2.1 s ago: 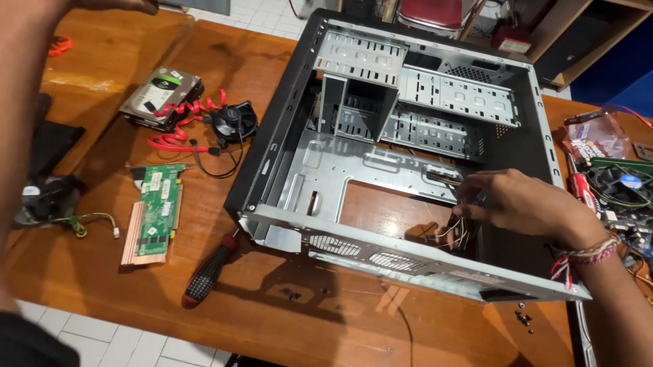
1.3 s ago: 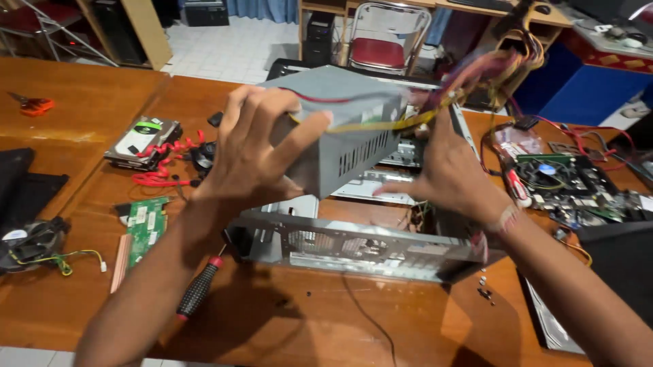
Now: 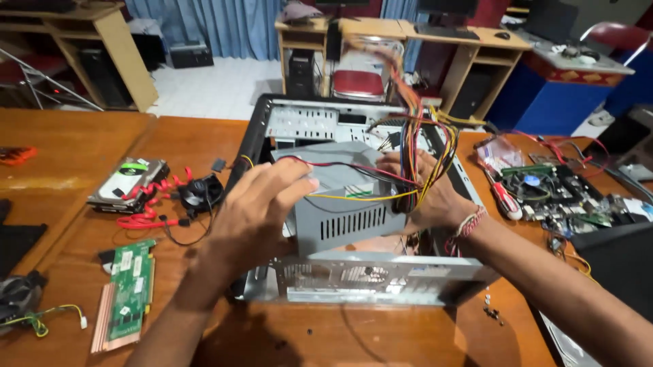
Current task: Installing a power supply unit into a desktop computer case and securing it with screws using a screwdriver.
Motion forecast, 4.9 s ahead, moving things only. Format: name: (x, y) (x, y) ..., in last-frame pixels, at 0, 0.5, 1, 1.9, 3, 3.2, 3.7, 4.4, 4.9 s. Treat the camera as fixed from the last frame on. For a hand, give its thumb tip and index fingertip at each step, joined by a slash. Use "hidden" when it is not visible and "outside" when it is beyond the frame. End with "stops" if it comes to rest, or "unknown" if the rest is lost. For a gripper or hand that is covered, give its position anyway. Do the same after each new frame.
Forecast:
left hand: (321, 249)/(309, 185) (319, 231)/(307, 180) (309, 220)/(306, 175) (310, 218)/(306, 174) (312, 221)/(303, 173) (318, 225)/(305, 170) (311, 215)/(287, 155) (320, 235)/(312, 165) (325, 244)/(300, 162)
right hand: (381, 233)/(377, 168) (381, 234)/(378, 166) (384, 234)/(380, 173) (376, 239)/(386, 166) (375, 239)/(389, 167) (377, 243)/(390, 165) (378, 238)/(391, 163) (372, 241)/(390, 175) (370, 235)/(381, 158)

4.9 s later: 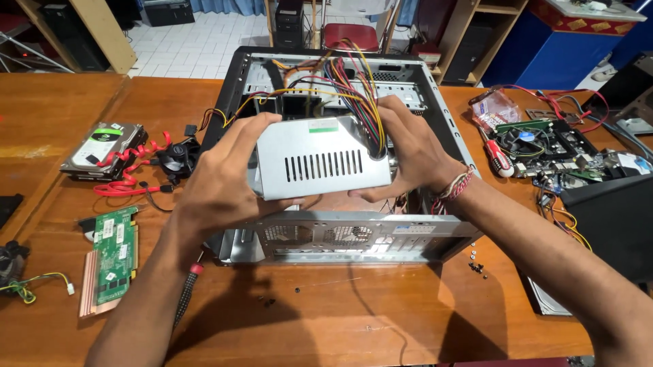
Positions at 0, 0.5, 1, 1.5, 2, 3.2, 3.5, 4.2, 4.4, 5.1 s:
grey power supply unit with cables: (321, 158) (309, 138) (308, 130) (314, 118) (322, 129) (324, 114) (309, 103) (288, 132) (290, 132) (288, 145)
left hand: (305, 204)/(274, 116) (291, 190)/(251, 100) (282, 168)/(247, 90) (250, 152)/(250, 87) (252, 147)/(254, 90) (326, 203)/(244, 55) (305, 151)/(250, 39) (255, 96)/(276, 60) (257, 92)/(278, 75) (265, 98)/(268, 114)
right hand: (356, 194)/(365, 110) (349, 183)/(370, 73) (350, 174)/(375, 80) (349, 170)/(387, 98) (352, 178)/(387, 117) (332, 178)/(374, 117) (309, 165)/(368, 109) (316, 186)/(313, 142) (309, 194)/(313, 140) (319, 197)/(311, 150)

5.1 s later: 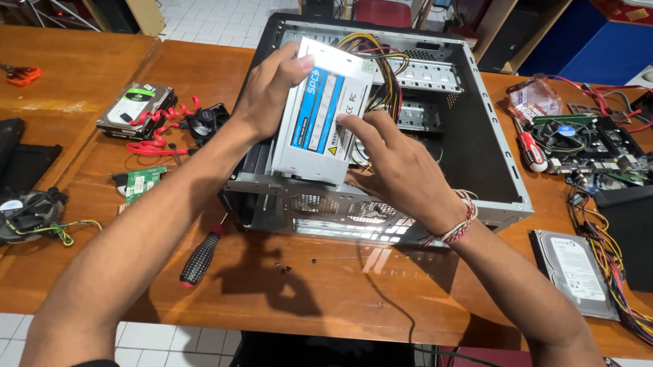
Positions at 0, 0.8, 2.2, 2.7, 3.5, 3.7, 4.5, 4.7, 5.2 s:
grey power supply unit with cables: (321, 112) (316, 101) (354, 77) (367, 75) (353, 117) stops
left hand: (305, 59)/(303, 79) (298, 48)/(296, 63) (339, 108)/(333, 22) (359, 134)/(333, 39) (319, 153)/(335, 75) (320, 154)/(333, 73) (325, 155)/(334, 73) stops
right hand: (346, 170)/(344, 120) (333, 161)/(343, 100) (328, 149)/(397, 33) (343, 127)/(418, 39) (363, 155)/(392, 71) (366, 153)/(393, 68) stops

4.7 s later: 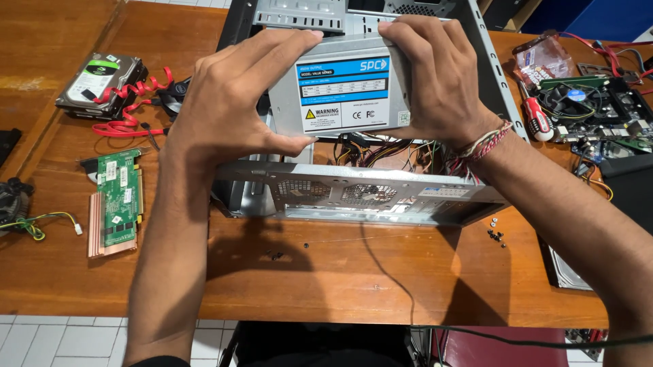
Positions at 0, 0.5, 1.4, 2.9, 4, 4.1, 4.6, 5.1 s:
grey power supply unit with cables: (342, 90) (343, 91) (341, 88) (301, 66) (288, 97) (292, 97) (258, 114) (251, 122)
left hand: (307, 137)/(315, 36) (310, 139)/(315, 35) (315, 147)/(322, 36) (333, 108)/(257, 76) (326, 121)/(237, 58) (320, 111)/(235, 41) (199, 151)/(185, 99) (234, 204)/(196, 125)
right hand: (357, 126)/(388, 29) (357, 128)/(389, 29) (357, 119)/(387, 33) (329, 106)/(320, 36) (308, 115)/(278, 67) (307, 110)/(278, 66) (291, 142)/(258, 69) (270, 132)/(240, 77)

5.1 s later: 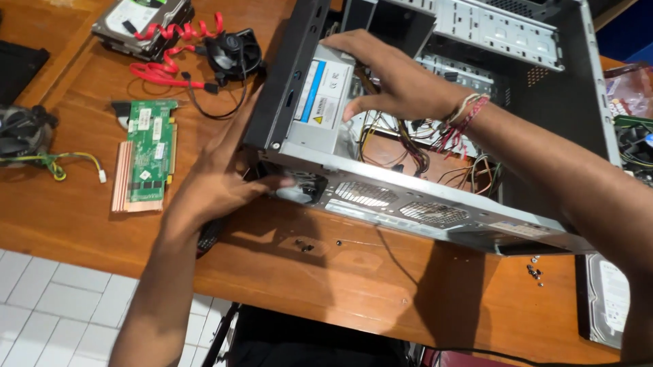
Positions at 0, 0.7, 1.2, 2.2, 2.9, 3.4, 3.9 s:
left hand: (290, 189)/(264, 92) (286, 163)/(253, 82) (289, 185)/(254, 81) (288, 188)/(250, 88) (299, 193)/(252, 87) (305, 185)/(252, 91) (299, 187)/(253, 93)
right hand: (342, 116)/(323, 44) (329, 135)/(325, 45) (332, 130)/(321, 59) (335, 127)/(321, 53) (337, 129)/(305, 70) (348, 113)/(320, 50) (344, 119)/(307, 53)

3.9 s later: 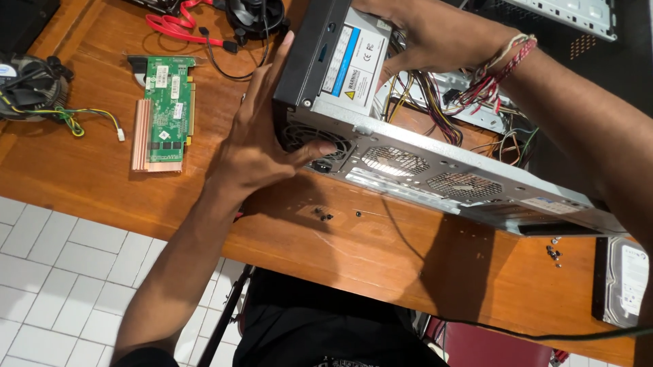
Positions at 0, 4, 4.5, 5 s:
red and black screwdriver: (239, 202) (239, 202) (239, 202) (242, 168)
left hand: (329, 152)/(286, 45) (334, 160)/(287, 49) (277, 172)/(245, 114) (252, 191)/(229, 158)

